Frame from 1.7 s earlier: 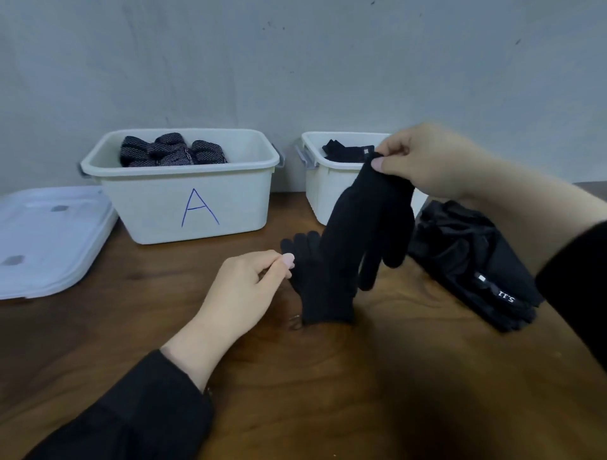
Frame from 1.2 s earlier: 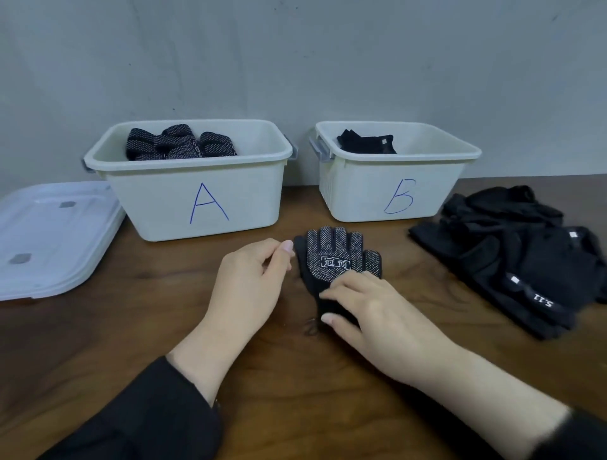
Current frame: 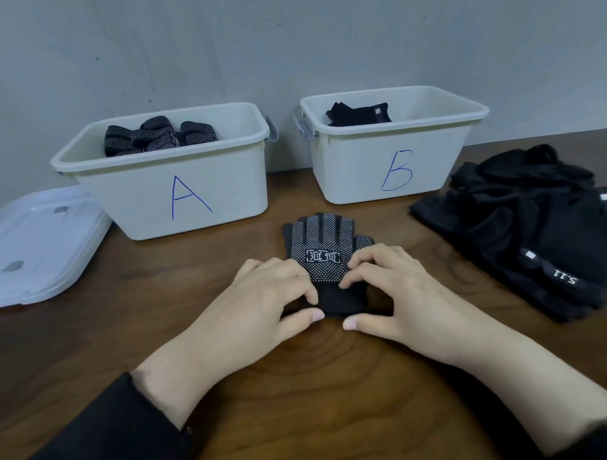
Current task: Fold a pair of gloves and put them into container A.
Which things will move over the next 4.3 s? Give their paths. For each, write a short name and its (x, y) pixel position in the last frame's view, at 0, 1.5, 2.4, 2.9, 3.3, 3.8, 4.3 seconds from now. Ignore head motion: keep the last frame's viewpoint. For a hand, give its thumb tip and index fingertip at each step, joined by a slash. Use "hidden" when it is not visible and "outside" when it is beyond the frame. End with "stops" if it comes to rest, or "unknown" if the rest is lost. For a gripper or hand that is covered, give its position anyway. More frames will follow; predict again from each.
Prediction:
black gloves with white grip dots: (327, 261) (321, 246) (320, 254) (322, 249) (323, 243) (321, 249) (330, 262)
left hand: (325, 313)/(318, 308) (309, 270)/(323, 269) (308, 266)/(318, 260) (306, 249)/(304, 228) (322, 271)/(323, 244) (310, 265)/(314, 234) (307, 248)/(309, 237)
right hand: (344, 328)/(338, 293) (347, 269)/(335, 268) (351, 267)/(343, 268) (351, 252)/(342, 244) (335, 273)/(324, 245) (343, 260)/(330, 242) (352, 248)/(336, 250)

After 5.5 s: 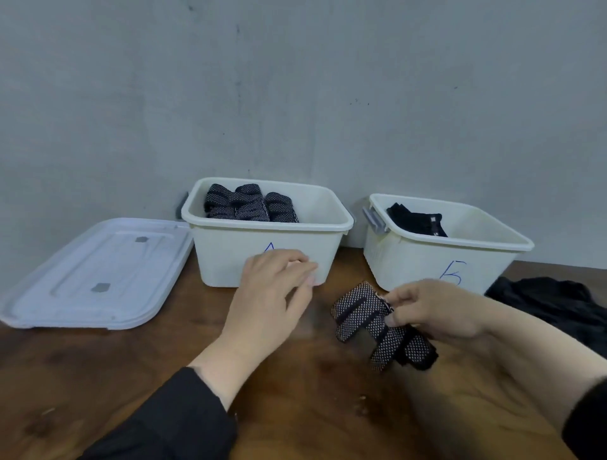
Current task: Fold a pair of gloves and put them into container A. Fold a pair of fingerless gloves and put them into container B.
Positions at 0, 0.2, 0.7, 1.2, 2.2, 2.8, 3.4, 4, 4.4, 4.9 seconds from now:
black gloves with white grip dots: (379, 327) (361, 239) (297, 190) (281, 200) stops
black fingerless glove: (597, 378) (597, 378) (597, 378) (597, 378) (597, 378) (597, 378) outside outside (447, 317) (357, 329)
left hand: (309, 276)/(314, 266) (248, 247)/(252, 226) (233, 228)/(237, 215) (228, 228)/(233, 215) (464, 339)/(471, 328) (502, 368)/(503, 351) (502, 377)/(502, 359) (508, 379)/(507, 363) (434, 326)/(436, 318) (357, 329)/(353, 308)
right hand: (387, 327)/(376, 319) (372, 241)/(360, 242) (301, 193)/(305, 192) (288, 189)/(298, 199) (491, 337)/(479, 328) (578, 387)/(595, 376) (570, 386)/(585, 395) outside (511, 338)/(479, 333) (402, 370)/(388, 339)

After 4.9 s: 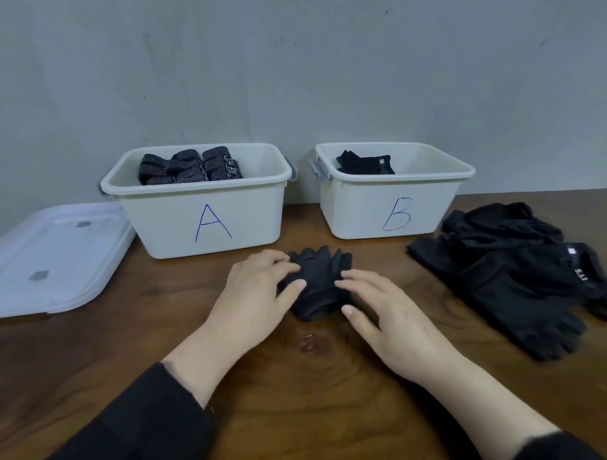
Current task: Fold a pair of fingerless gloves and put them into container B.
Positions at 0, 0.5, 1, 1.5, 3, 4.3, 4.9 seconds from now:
black fingerless glove: (318, 282) (301, 276) (304, 268) stops
black fingerless glove with 5.11 logo: (526, 308) (526, 308) (526, 308) (551, 316) (317, 280) (340, 280) (340, 283)
left hand: (301, 277)/(300, 260) (317, 300)/(316, 282) (397, 311)/(395, 300) (362, 302)/(354, 295) (302, 290)/(307, 279) (303, 283)/(306, 265) (302, 282)/(311, 266)
right hand: (344, 307)/(332, 282) (348, 297)/(338, 289) (484, 283)/(456, 257) (486, 273)/(479, 269) (328, 316)/(314, 296) (378, 262)/(363, 253) (368, 259)/(359, 259)

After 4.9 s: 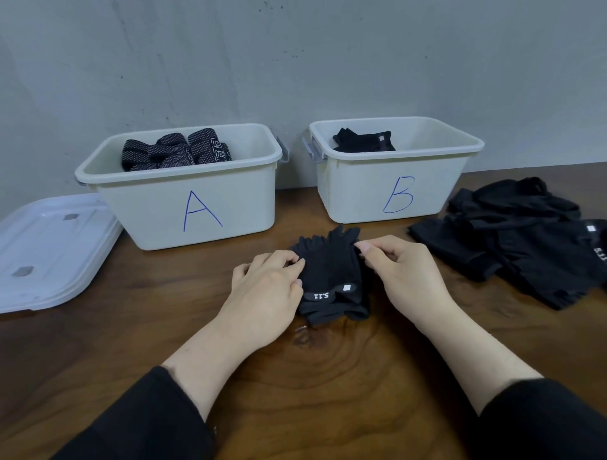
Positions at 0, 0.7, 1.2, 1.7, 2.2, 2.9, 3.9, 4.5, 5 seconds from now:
black fingerless glove: (337, 313) (337, 313) (342, 314) (340, 307) (352, 236) (422, 157) (370, 149) (354, 146) (354, 146)
black fingerless glove with 5.11 logo: (329, 271) (331, 273) (333, 273) (341, 257) (351, 228) (418, 143) (362, 139) stops
left hand: (295, 271)/(305, 253) (303, 270)/(300, 258) (323, 288)/(327, 276) (314, 267)/(296, 234) (318, 249)/(298, 212) (320, 210)/(314, 182) (320, 202)/(317, 171) (338, 208)/(342, 194) (424, 255)/(435, 240)
right hand: (365, 243)/(355, 243) (369, 248)/(366, 267) (348, 239)/(361, 231) (359, 231)/(365, 195) (376, 213)/(374, 189) (438, 119)/(426, 118) (358, 115)/(356, 117) (390, 155)/(381, 161) (457, 275)/(454, 260)

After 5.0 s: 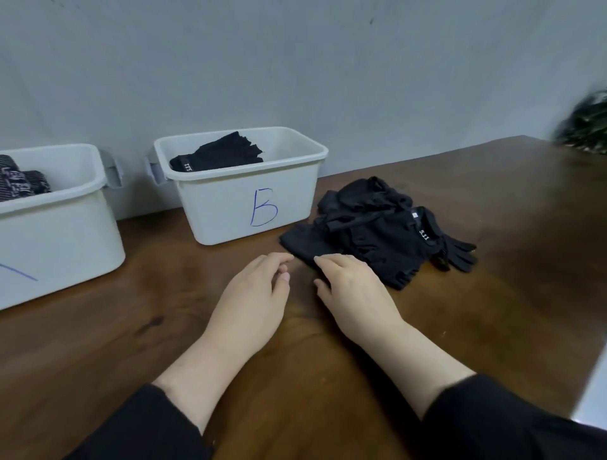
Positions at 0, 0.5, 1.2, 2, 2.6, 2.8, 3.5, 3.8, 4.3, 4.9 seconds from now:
black fingerless glove: (308, 245) (279, 266) (246, 287) (242, 290) (242, 290) (242, 290) (242, 290) (242, 290) (242, 290) (249, 334)
black fingerless glove with 5.11 logo: (396, 245) (396, 245) (396, 245) (387, 248) (381, 249) (383, 249) (347, 204) (235, 245) (202, 304) (210, 303)
left hand: (282, 269)/(293, 251) (255, 288)/(268, 268) (279, 319)/(277, 289) (269, 319)/(281, 288) (270, 317)/(281, 287) (270, 319)/(283, 289) (251, 332)/(262, 308) (145, 295)/(155, 274) (166, 300)/(157, 269) (223, 336)/(222, 297)
right hand: (320, 280)/(317, 265) (285, 306)/(271, 293) (307, 273)/(296, 276) (411, 229)/(423, 210) (397, 239)/(405, 234) (406, 225)/(416, 220) (376, 185)/(383, 180) (260, 231)/(275, 226) (226, 296)/(225, 304) (240, 271)/(241, 264)

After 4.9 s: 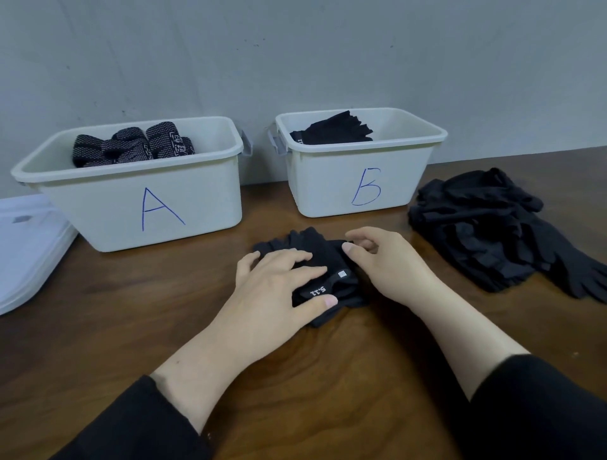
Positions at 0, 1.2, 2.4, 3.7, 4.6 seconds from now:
black fingerless glove: (341, 304) (346, 314) (299, 206) (320, 111) (320, 111)
black fingerless glove with 5.11 logo: (311, 267) (319, 264) (300, 252) (329, 129) (329, 129)
left hand: (336, 293)/(329, 262) (332, 301)/(341, 289) (271, 228)/(272, 217) (271, 209)/(282, 195) (357, 228)/(366, 214)
right hand: (344, 243)/(343, 237) (342, 255)/(339, 228) (333, 232)/(336, 213) (334, 91)/(335, 91) (397, 238)/(387, 233)

